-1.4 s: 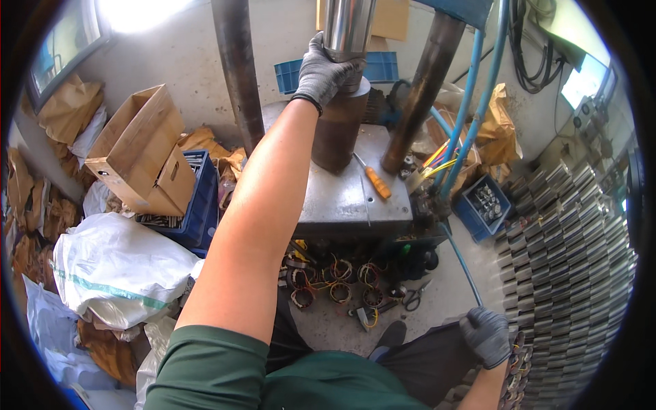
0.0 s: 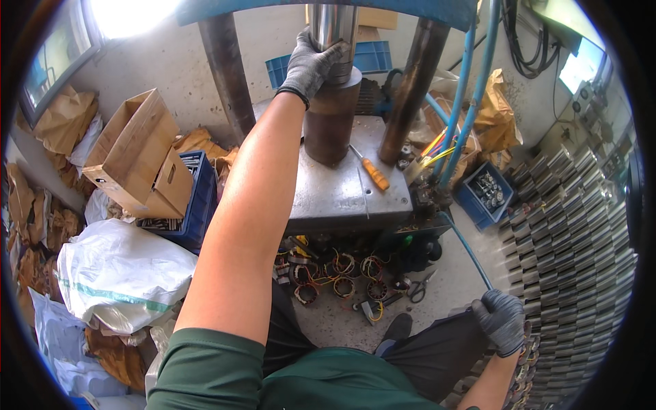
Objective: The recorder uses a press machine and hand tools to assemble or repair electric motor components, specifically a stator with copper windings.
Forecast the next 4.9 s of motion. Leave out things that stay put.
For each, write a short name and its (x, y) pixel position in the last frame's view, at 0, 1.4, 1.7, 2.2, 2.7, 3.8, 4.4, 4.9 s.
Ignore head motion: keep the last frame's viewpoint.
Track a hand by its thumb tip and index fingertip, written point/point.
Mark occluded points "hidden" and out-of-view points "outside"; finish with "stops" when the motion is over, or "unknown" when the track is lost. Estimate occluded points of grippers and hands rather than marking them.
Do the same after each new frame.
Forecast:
shiny steel motor housing: (333, 27) (336, 41) (335, 44) (337, 45) (332, 47) (310, 167) (295, 178) (292, 176)
short steel pressing sleeve: (339, 71) (341, 74) (340, 75) (342, 75) (339, 75) hidden (312, 196) (329, 202)
blue press lever with ball knob: (470, 255) (475, 250) (473, 248) (475, 248) (487, 210) (490, 242) stops
left hand: (349, 47)/(319, 32) (346, 54)/(322, 48) (347, 55)/(323, 48) (346, 58)/(320, 50) (355, 54)/(319, 31) (316, 162)/(309, 164) (277, 154)/(259, 148) (279, 158)/(265, 148)
right hand: (477, 304)/(488, 307) (488, 300)/(487, 292) (487, 300)/(486, 292) (491, 296)/(489, 286) (527, 174)/(530, 168) (364, 226)/(374, 190) (305, 211)/(315, 167) (343, 227)/(352, 181)

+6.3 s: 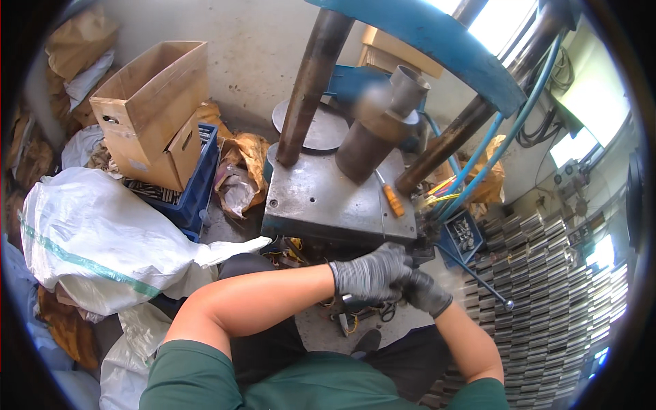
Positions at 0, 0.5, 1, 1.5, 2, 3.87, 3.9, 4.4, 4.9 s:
shiny steel motor housing: (398, 279) (428, 303) (421, 330) (414, 353) (407, 372) (416, 317) (414, 317) (428, 316) hidden
left hand: (399, 293)/(401, 277) (364, 239)/(361, 204) (349, 232)/(346, 197) (354, 237)/(360, 206) (334, 263)/(354, 246) (311, 186)/(313, 178) (312, 187)/(314, 179) (333, 202)/(333, 191) (351, 211)/(345, 197)
right hand: (402, 272)/(389, 274) (443, 307)/(439, 304) (428, 340)/(428, 336) (408, 369)/(406, 366) (401, 378)/(401, 380) (414, 313)/(407, 312) (413, 313)/(406, 311) (414, 312)/(409, 312) (396, 310)/(397, 307)

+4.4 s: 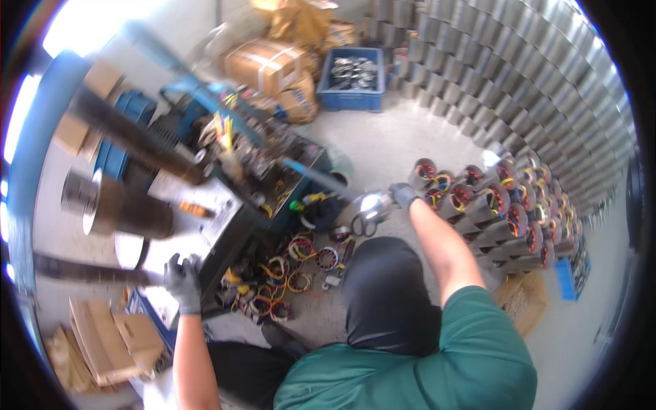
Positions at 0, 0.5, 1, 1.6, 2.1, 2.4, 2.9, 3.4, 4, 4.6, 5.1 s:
stator with copper windings and coloured leads: (301, 247) (301, 247) (307, 244) (319, 238) (317, 234) (264, 244) (194, 279) (197, 275) (195, 268) (185, 286) (190, 258)
left hand: (196, 249)/(188, 243) (205, 241)/(195, 236) (210, 237)/(200, 231) (210, 237)/(202, 233) (209, 234)/(202, 230) (210, 241)/(201, 231) (240, 276)/(195, 231) (208, 254)/(203, 243) (223, 261)/(196, 235) (235, 283)/(177, 247) (215, 280)/(151, 252)
right hand: (404, 186)/(402, 189) (360, 233)/(362, 225) (315, 254)/(310, 237) (316, 248)/(323, 227) (312, 228)/(324, 215) (281, 226)/(281, 217) (226, 249)/(209, 240) (229, 251)/(221, 233) (238, 228)/(220, 243) (225, 236)/(214, 241) (254, 237)/(244, 224)

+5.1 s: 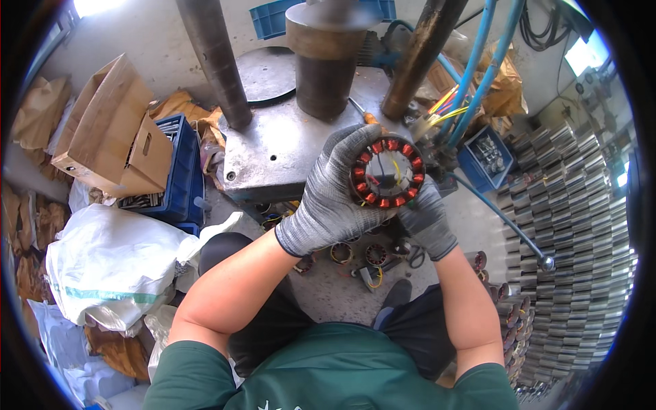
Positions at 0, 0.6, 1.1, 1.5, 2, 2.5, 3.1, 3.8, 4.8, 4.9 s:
stator with copper windings and coloured leads: (387, 172) (384, 162) (387, 162) (377, 150) (385, 167) (411, 197) (408, 202) (402, 218) stops
left hand: (391, 211)/(371, 129) (385, 203)/(355, 117) (385, 196)/(361, 115) (383, 193)/(345, 104) (386, 205)/(365, 123) (397, 224)/(416, 160) (396, 210)/(397, 176) (403, 223)/(409, 208) (402, 209)/(397, 181) (401, 215)/(396, 182)
right hand: (395, 198)/(398, 182) (381, 182)/(380, 159) (379, 172)/(375, 154) (389, 175)/(390, 153) (417, 192)/(436, 158) (379, 224)/(419, 166) (452, 190)/(404, 178) (429, 203)/(392, 193) (415, 223)/(401, 189) (417, 220)/(401, 186)

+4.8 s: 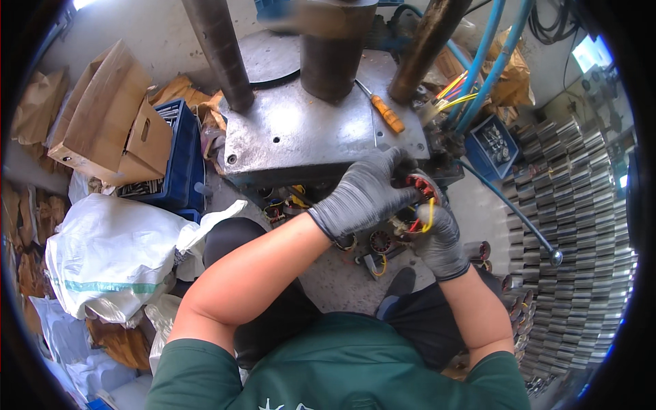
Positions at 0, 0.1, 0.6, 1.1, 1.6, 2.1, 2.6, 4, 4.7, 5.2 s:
stator with copper windings and coloured leads: (416, 203) (415, 200) (413, 199) (411, 203) (412, 200) (406, 201) (421, 201) (410, 189) (414, 197) (406, 189)
left hand: (411, 195)/(406, 165) (410, 201)/(405, 167) (405, 190)/(402, 166) (399, 196)/(400, 167) (407, 195)/(402, 167) (396, 189)/(395, 163) (403, 237)/(418, 156) (414, 227)/(398, 152) (417, 237)/(404, 159) (413, 227)/(396, 155)
right hand: (425, 209)/(410, 174) (428, 206)/(410, 171) (420, 204)/(406, 172) (405, 210)/(402, 176) (423, 200)/(403, 173) (412, 198)/(400, 172) (459, 169)/(405, 176) (455, 178)/(397, 171) (395, 230)/(451, 170) (396, 214)/(432, 162)

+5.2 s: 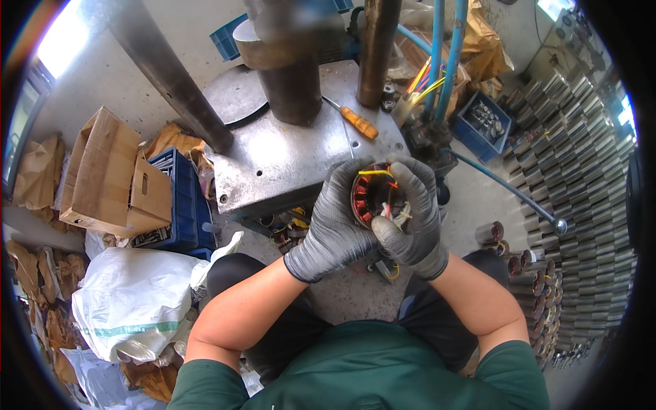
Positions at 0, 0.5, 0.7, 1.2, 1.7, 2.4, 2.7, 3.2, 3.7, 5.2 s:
stator with copper windings and coloured leads: (381, 196) (389, 202) (388, 202) (380, 197) (387, 202) (330, 163) (340, 181) (348, 186) (352, 194) (374, 213)
thin metal rod: (347, 140) (347, 140) (347, 140) (347, 140) (347, 140) (347, 140) (347, 140) (410, 143) (417, 157) (434, 213)
left hand: (397, 230)/(368, 164) (392, 234)/(372, 164) (395, 236)/(373, 167) (387, 229)/(362, 163) (392, 236)/(380, 165) (329, 197)/(312, 123) (340, 232)/(325, 145) (356, 238)/(341, 176) (362, 243)/(329, 151) (377, 254)/(365, 166)
right hand: (376, 221)/(396, 165) (396, 194)/(400, 171) (400, 198)/(400, 179) (402, 207)/(397, 195) (395, 206)/(397, 189) (376, 183)/(366, 158) (363, 181)/(357, 167) (385, 139)/(384, 131) (391, 149)/(389, 151) (430, 228)/(417, 211)

